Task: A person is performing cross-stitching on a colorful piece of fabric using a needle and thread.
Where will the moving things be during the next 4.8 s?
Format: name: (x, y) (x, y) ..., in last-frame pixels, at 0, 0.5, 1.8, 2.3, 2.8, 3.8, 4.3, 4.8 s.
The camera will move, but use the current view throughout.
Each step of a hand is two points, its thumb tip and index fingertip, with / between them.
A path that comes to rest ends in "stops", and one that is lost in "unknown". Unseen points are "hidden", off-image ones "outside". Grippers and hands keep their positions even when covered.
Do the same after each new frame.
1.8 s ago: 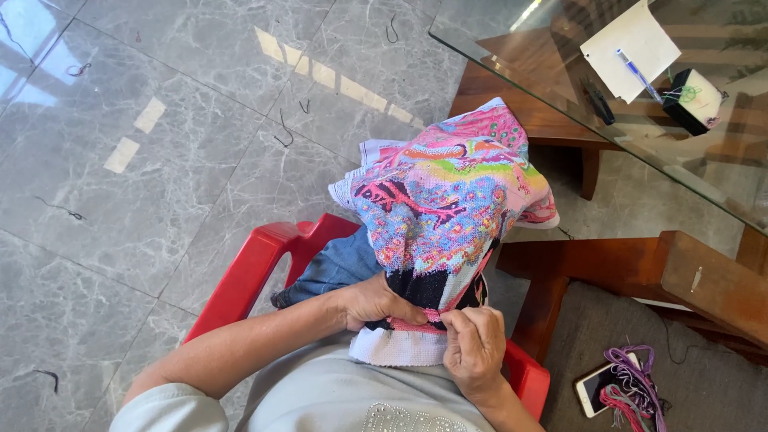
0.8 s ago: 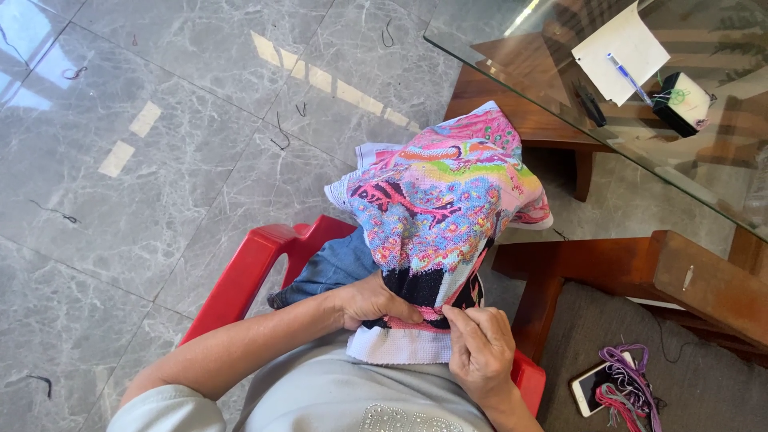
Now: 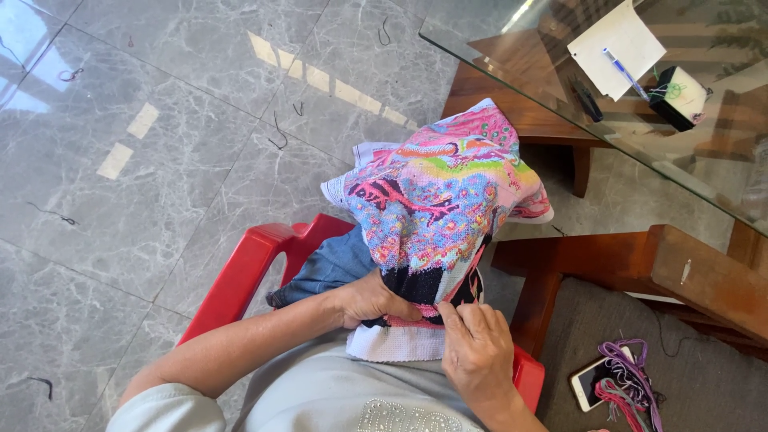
needle with black thread: (436, 305) (437, 306) (436, 307) (435, 309) (444, 307) (426, 310) (442, 306) (733, 266)
left hand: (425, 321)/(434, 296) (428, 308)/(437, 290) (426, 309)/(438, 285) (426, 310)/(435, 294) (430, 323)/(443, 299) (429, 323)/(440, 301) (428, 324)/(439, 290) (428, 328)/(444, 285)
right hand: (458, 312)/(441, 304) (450, 307)/(445, 301) (448, 310)/(443, 300) (442, 308)/(442, 304) (453, 303)/(452, 307) (434, 311)/(436, 309) (465, 285)/(464, 293) outside

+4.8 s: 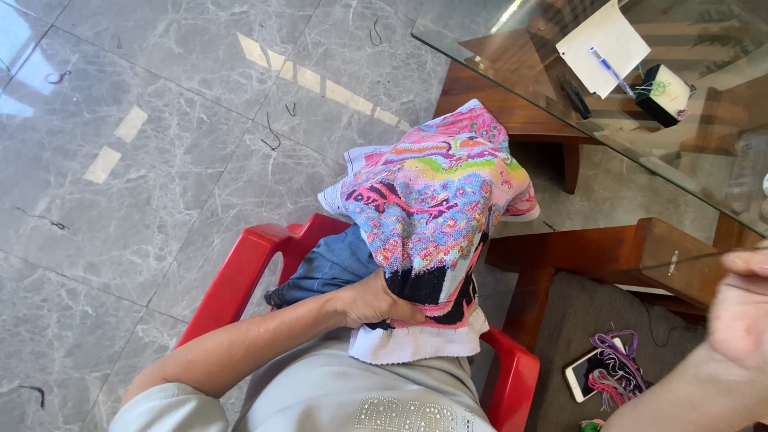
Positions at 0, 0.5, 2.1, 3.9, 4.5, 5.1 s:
needle with black thread: (718, 256) (480, 303) (435, 303) hidden (444, 309) (443, 307)
left hand: (427, 322)/(442, 280) (429, 310)/(441, 282) (428, 304)/(435, 287) (432, 319)/(444, 284) stops
right hand: outside (487, 310)/(486, 306) (443, 305)/(442, 300) unknown

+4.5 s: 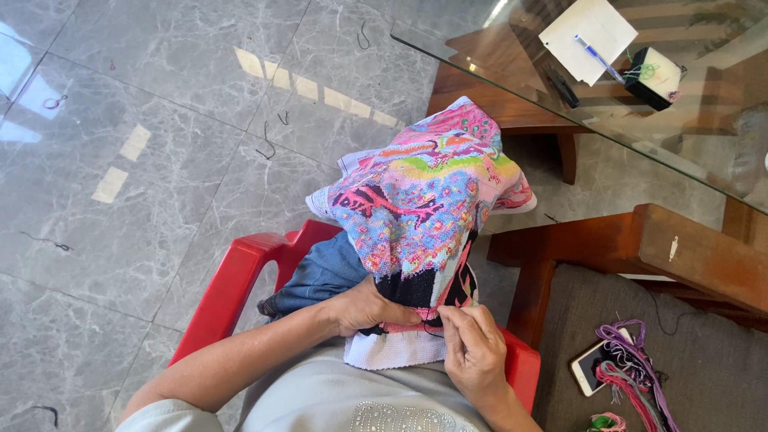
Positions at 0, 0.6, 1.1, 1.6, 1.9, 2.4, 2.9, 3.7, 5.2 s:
needle with black thread: (436, 311) (435, 309) (433, 305) (431, 306) (429, 305) (434, 307) (422, 305) (419, 306) (455, 243)
left hand: (423, 320)/(434, 293) (426, 319)/(437, 290) (427, 298)/(429, 284) (426, 302)/(427, 296) (425, 302)/(429, 292) (425, 319)/(432, 295) (423, 328)/(424, 300) (418, 322)/(424, 293) (416, 326)/(428, 288)
right hand: (445, 317)/(443, 307) (447, 312)/(443, 307) (443, 310)/(440, 306) (440, 312)/(438, 306) (437, 310)/(436, 307) (441, 307)/(442, 314) (430, 295)/(429, 297) (424, 303)/(418, 279) (493, 195)/(491, 197)

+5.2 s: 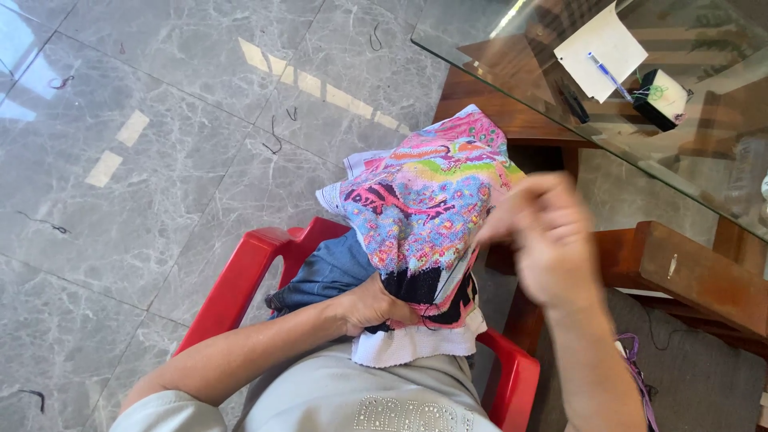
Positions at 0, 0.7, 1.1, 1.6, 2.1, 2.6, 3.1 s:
needle with black thread: (473, 247) (475, 295) (439, 304) stops
left hand: (422, 327)/(434, 290) (428, 311)/(435, 284) stops
right hand: (514, 202)/(511, 204) (488, 298)/(487, 293) (449, 312)/(445, 301) (456, 311)/(444, 302) (450, 307)/(444, 300) (444, 305)/(440, 298) (441, 304)/(438, 302)

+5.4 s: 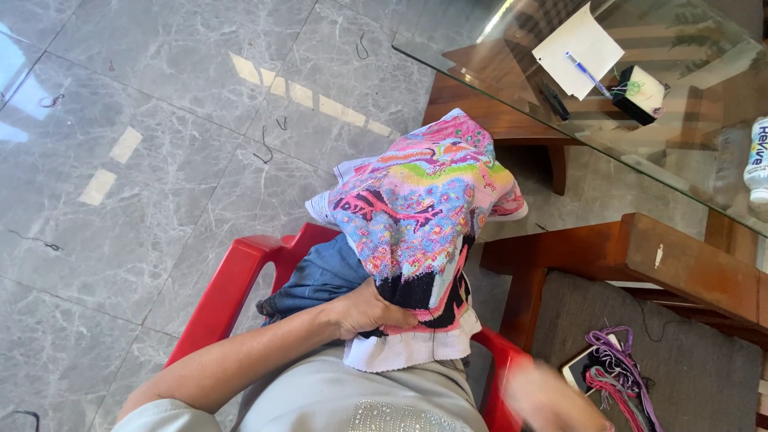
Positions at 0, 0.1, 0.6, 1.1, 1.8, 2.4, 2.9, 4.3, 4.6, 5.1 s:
needle with black thread: hidden (462, 320) (434, 312) (433, 312) (427, 311) (424, 311) (431, 312) (441, 305) (433, 306) (430, 306)
left hand: (420, 328)/(431, 291) (419, 326)/(430, 300) (420, 328)/(429, 304) (423, 325)/(432, 293) (421, 310)/(422, 297) (421, 312)/(424, 298) (426, 324)/(432, 300) (422, 317)/(431, 295) stops

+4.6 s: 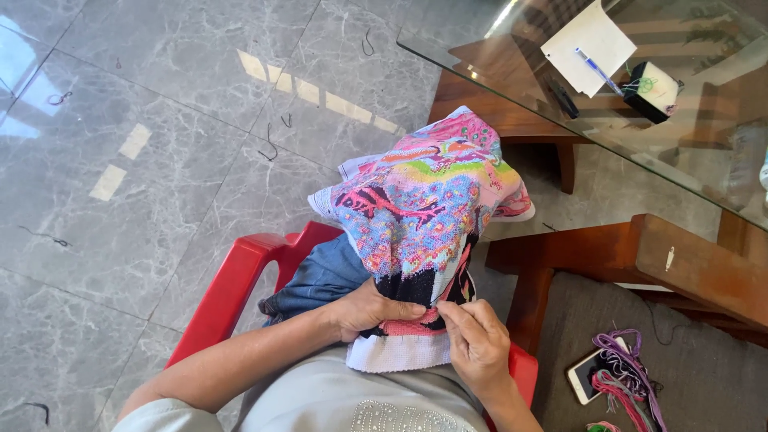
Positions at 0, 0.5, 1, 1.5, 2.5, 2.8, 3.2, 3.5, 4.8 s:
needle with black thread: (436, 306) (433, 306) (430, 306) (442, 307) (418, 312) (478, 390) (462, 354) (445, 314) (440, 311)
left hand: (423, 313)/(429, 296) (423, 314)/(429, 296) (422, 310)/(429, 294) (426, 311)/(436, 287) (430, 326)/(442, 290) (427, 325)/(440, 283) (428, 328)/(439, 290) (426, 326)/(437, 299) (433, 311)/(436, 288)
right hand: (443, 312)/(442, 302) (450, 309)/(439, 305) (438, 309)/(437, 302) (449, 309)/(449, 305) (434, 315)/(425, 311) (463, 407)/(491, 418) (471, 370)/(469, 361) (456, 325)/(452, 313) (447, 313)/(446, 308)

